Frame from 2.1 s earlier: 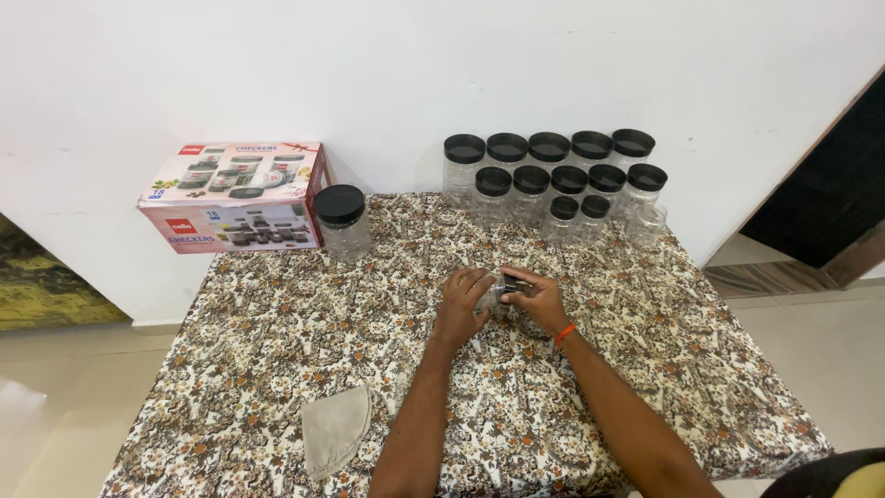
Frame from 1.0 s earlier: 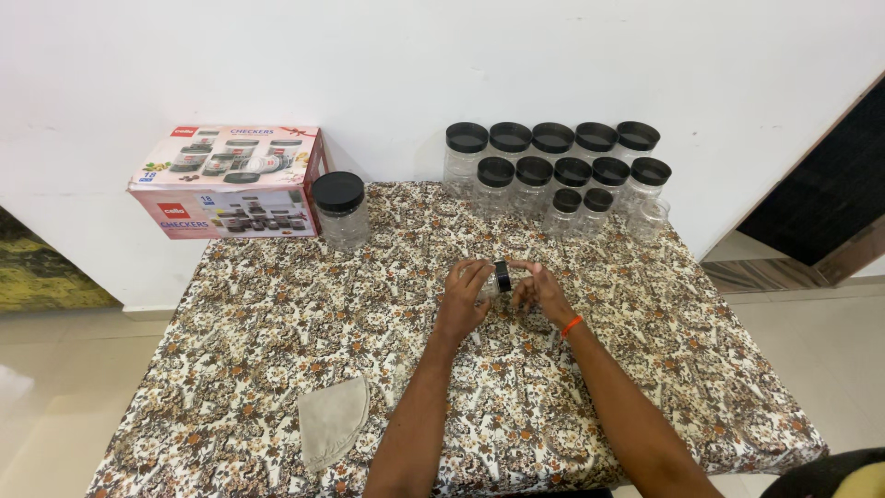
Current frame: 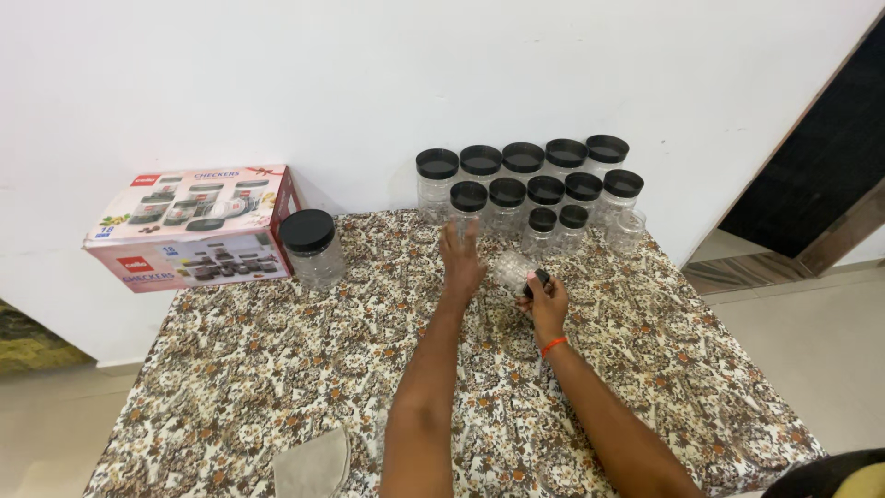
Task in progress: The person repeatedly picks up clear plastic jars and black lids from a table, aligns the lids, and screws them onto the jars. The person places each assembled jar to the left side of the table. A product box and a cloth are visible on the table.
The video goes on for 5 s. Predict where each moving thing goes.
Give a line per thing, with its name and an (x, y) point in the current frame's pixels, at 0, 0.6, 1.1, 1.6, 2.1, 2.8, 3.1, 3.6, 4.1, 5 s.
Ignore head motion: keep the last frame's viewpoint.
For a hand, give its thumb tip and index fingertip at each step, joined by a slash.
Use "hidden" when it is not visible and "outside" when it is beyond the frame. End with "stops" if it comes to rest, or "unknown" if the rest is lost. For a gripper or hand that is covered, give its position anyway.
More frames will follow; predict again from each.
small clear plastic jar: (514, 271) (519, 272) (511, 270) (448, 275) (441, 309) (438, 314) hidden hidden hidden hidden
small black lid: (536, 282) (543, 283) (538, 275) (473, 264) (441, 294) (437, 298) (457, 304) hidden hidden hidden
medium clear plastic jar: (469, 220) (475, 231) (443, 300) (435, 322) (435, 322) (438, 322) (447, 320) (453, 329) (449, 323) (463, 284)
medium black lid: (469, 195) (472, 207) (439, 275) (382, 298) (391, 316) (457, 273) (469, 298) (486, 316) (476, 318) (498, 282)
left hand: (490, 264)/(475, 219) (491, 236)/(466, 211) (459, 307)/(428, 280) (408, 302)/(376, 302) (416, 326)/(364, 304) (469, 320)/(398, 291) (469, 331)/(437, 292) (472, 347)/(467, 302) (468, 345)/(444, 294) (462, 321)/(430, 263)
right hand: (531, 274)/(533, 280) (531, 281)/(543, 274) (527, 279)/(547, 260) (455, 278)/(476, 243) (432, 312)/(442, 282) (443, 290)/(459, 237) (461, 335)/(461, 275) (474, 315)/(493, 302) (488, 349)/(499, 295) (483, 295)/(499, 257)

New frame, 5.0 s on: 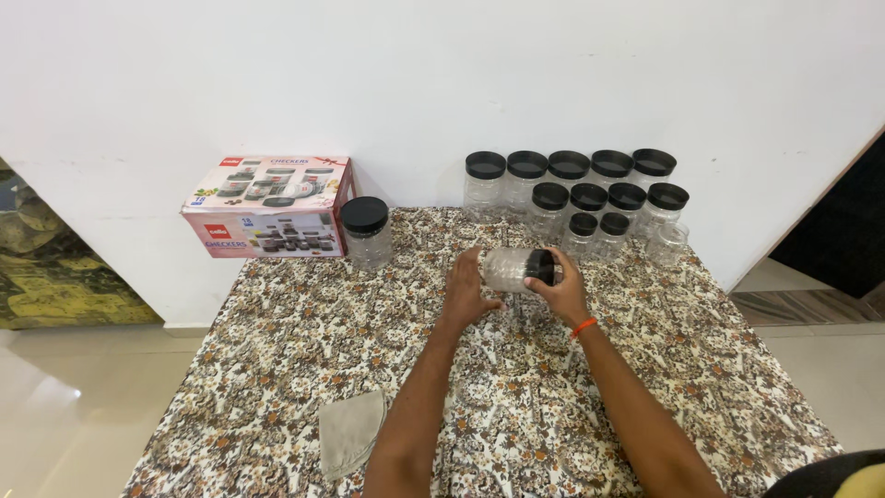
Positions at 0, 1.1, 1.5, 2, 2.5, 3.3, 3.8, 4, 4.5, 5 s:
medium clear plastic jar: (507, 268) (537, 255) (545, 261) (535, 271) (525, 233) (483, 285) (477, 296) (477, 296) (477, 296) hidden
medium black lid: (541, 270) (564, 273) (573, 278) (571, 271) (568, 227) (484, 261) (480, 273) (479, 274) (478, 277) (510, 285)
large clear plastic jar: (483, 195) (493, 197) (490, 262) (485, 296) (477, 305) (477, 305) (477, 305) (477, 305) (475, 300) (487, 293)
large black lid: (485, 163) (489, 165) (484, 226) (484, 255) (441, 266) (421, 293) (424, 288) (454, 277) (508, 270) (526, 286)
left hand: (502, 306)/(477, 249) (507, 190)/(481, 167) (502, 256)/(471, 226) (503, 283)/(465, 252) (461, 276)/(432, 264) (444, 304)/(412, 291) (446, 302)/(412, 282) (470, 301)/(433, 264) (507, 309)/(465, 269) (504, 321)/(494, 269)
right hand: (525, 281)/(543, 248) (544, 275)/(576, 260) (554, 278)/(585, 265) (554, 275)/(582, 255) (542, 237)/(571, 205) (481, 287)/(490, 252) (466, 285)/(474, 232) (464, 297)/(460, 246) (506, 304)/(497, 233) (524, 319)/(520, 256)

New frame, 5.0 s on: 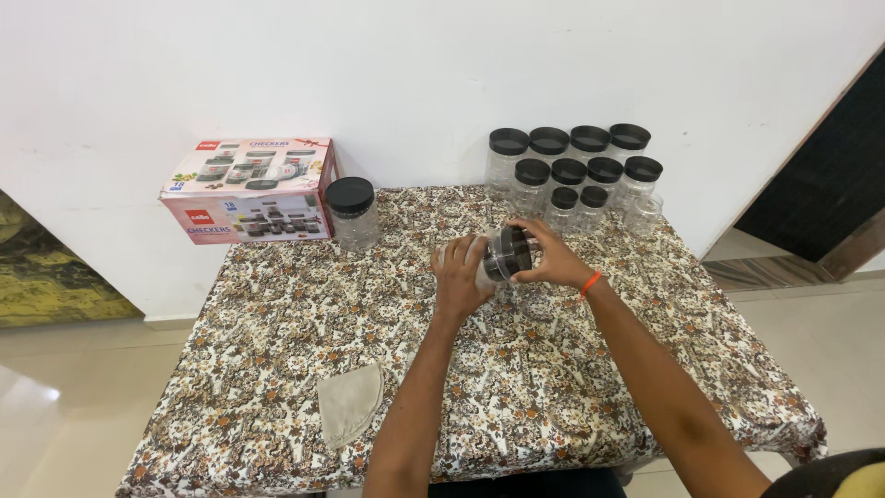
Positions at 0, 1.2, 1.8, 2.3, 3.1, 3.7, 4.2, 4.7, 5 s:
large clear plastic jar: (477, 261) (457, 278) (348, 268) (312, 254) stops
large black lid: (514, 252) (494, 275) (340, 239) (303, 225) stops
small clear plastic jar: (560, 217) (560, 217) (560, 217) (560, 217) (560, 217) (563, 221) (558, 240) (548, 256) (545, 259)
small black lid: (564, 196) (564, 196) (564, 196) (564, 196) (564, 196) (567, 200) (598, 245) (578, 260) (568, 260)
left hand: (494, 289)/(483, 240) (472, 308)/(478, 258) (377, 259)/(315, 252) (344, 252)/(268, 258) (565, 229)/(524, 193) (579, 226)/(549, 199) (561, 252)/(569, 219) (544, 265)/(558, 237) (544, 269)/(561, 243)
right hand: (513, 284)/(507, 225) (500, 306)/(497, 243) (512, 278)/(519, 247) (559, 271)/(572, 246) (592, 264)/(595, 255) (586, 258)/(598, 251) (584, 255)/(607, 236) (561, 272)/(577, 245) (560, 276)/(570, 249)

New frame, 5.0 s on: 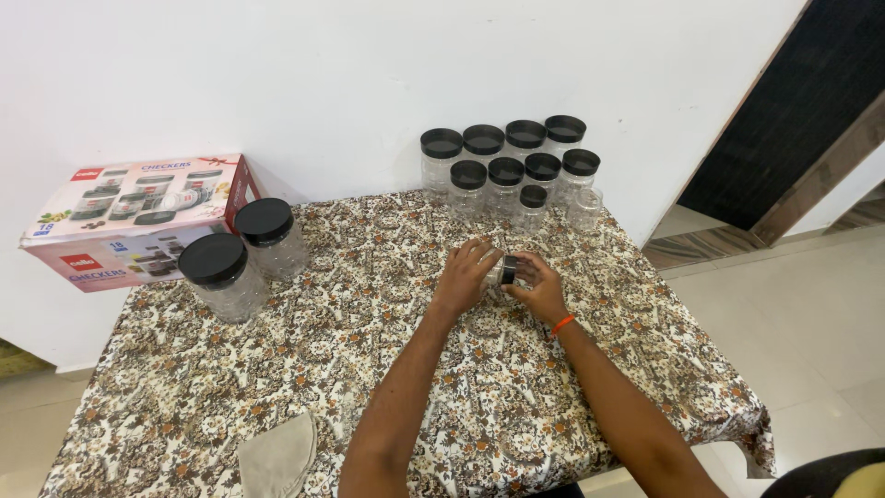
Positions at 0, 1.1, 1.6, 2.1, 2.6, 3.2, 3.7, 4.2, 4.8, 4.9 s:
small clear plastic jar: (487, 268) (487, 277) (490, 275) (482, 271) (499, 261) (518, 251) (532, 238) (533, 240) (521, 243) (516, 247)
small black lid: (509, 270) (508, 277) (513, 275) (503, 269) (521, 266) (535, 261) (550, 251) (551, 253) (542, 255) (539, 258)
medium clear plastic jar: (467, 199) (467, 199) (467, 199) (467, 199) (467, 199) (467, 199) (470, 197) (460, 211) (401, 280) (403, 282)
medium black lid: (467, 173) (467, 173) (467, 173) (467, 173) (467, 173) (467, 173) (469, 170) (459, 183) (441, 292) (442, 296)
left hand: (486, 281)/(501, 252) (487, 293)/(496, 258) (494, 293)/(502, 259) (490, 289)/(492, 251) (503, 274)/(518, 250) (518, 270)/(530, 236) (494, 202)/(446, 166) (479, 208)/(448, 182) (413, 317)/(456, 269) (416, 321)/(460, 270)
right hand: (502, 287)/(510, 258) (506, 290)/(506, 261) (545, 268)/(516, 258) (508, 290)/(518, 245) (546, 253)/(517, 284) (540, 251)/(537, 260) (545, 250)/(551, 252) (544, 252)/(551, 253) (534, 256)/(542, 254) (530, 258)/(537, 257)

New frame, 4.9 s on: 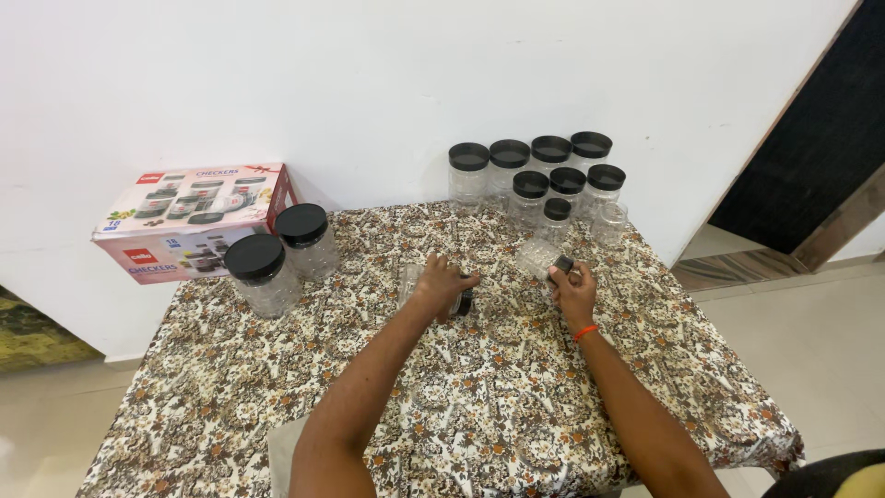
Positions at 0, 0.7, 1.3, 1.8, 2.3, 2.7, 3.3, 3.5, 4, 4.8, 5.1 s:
small clear plastic jar: (539, 257) (500, 274) (507, 279) hidden hidden hidden hidden hidden hidden hidden hidden
small black lid: (561, 268) (528, 279) (531, 286) (485, 277) (465, 293) (472, 296) hidden hidden hidden hidden hidden
medium clear plastic jar: (427, 288) (436, 270) (485, 274) (461, 276) (441, 290) (451, 290) (461, 288) (466, 294) (460, 281) (485, 277) (491, 268)
medium black lid: (465, 300) (482, 311) (482, 311) (487, 308) (499, 287) (494, 293) (491, 300) (496, 304) (483, 289) (502, 284) (507, 269)
left hand: (439, 326)/(483, 278) (447, 283)/(493, 231) (513, 289)/(554, 254) (480, 302)/(486, 232) (469, 313)/(472, 248) (481, 314)/(485, 253) (487, 312)/(511, 262) (482, 317)/(515, 264) (482, 308)/(500, 248) (495, 294)/(536, 258) (498, 289)/(540, 264)
right hand: (553, 268)/(560, 268) (522, 292)/(523, 268) (521, 296)/(520, 279) (489, 326)/(514, 270) (491, 303)/(513, 265) (492, 316)/(497, 263) (497, 315)/(502, 269) (509, 275)/(511, 304) (504, 304)/(519, 254) (517, 277)/(513, 273) (527, 263)/(521, 273)

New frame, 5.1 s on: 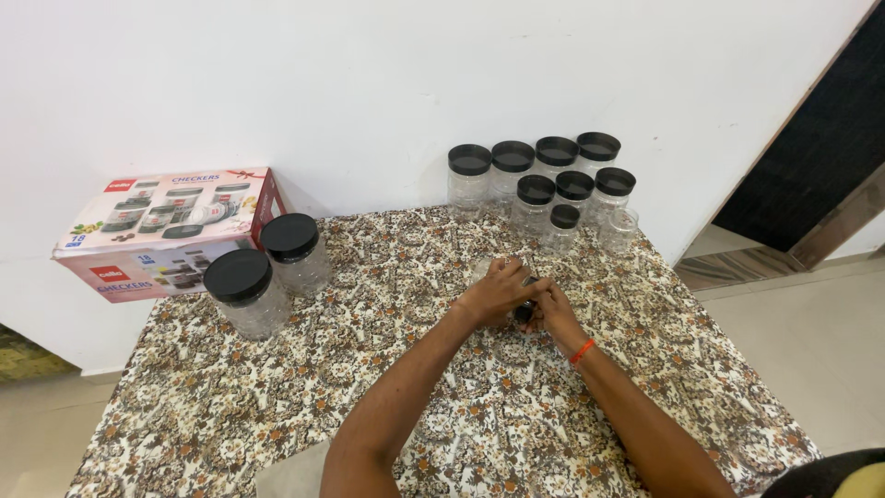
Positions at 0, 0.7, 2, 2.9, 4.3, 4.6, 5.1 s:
medium clear plastic jar: (498, 288) (530, 274) (529, 275) (476, 311) hidden hidden hidden
medium black lid: (526, 306) (557, 290) (559, 291) (505, 307) hidden hidden hidden
large clear plastic jar: (469, 191) (482, 185) (434, 288) (430, 316) (418, 330) stops
large black lid: (469, 158) (479, 152) (477, 311) (498, 347) (464, 319) (467, 319) (461, 325)
left hand: (504, 308)/(549, 282) (499, 195)/(457, 151) (451, 312)/(505, 291) (453, 350)/(458, 280) (449, 360)/(453, 304) (451, 358)/(451, 306) (451, 359)/(442, 305)
right hand: (536, 282)/(529, 291) (552, 286)/(564, 281) (554, 285)/(567, 281) (502, 325)/(503, 284) (470, 346)/(471, 299) (480, 306)/(477, 285) (472, 371)/(457, 294)

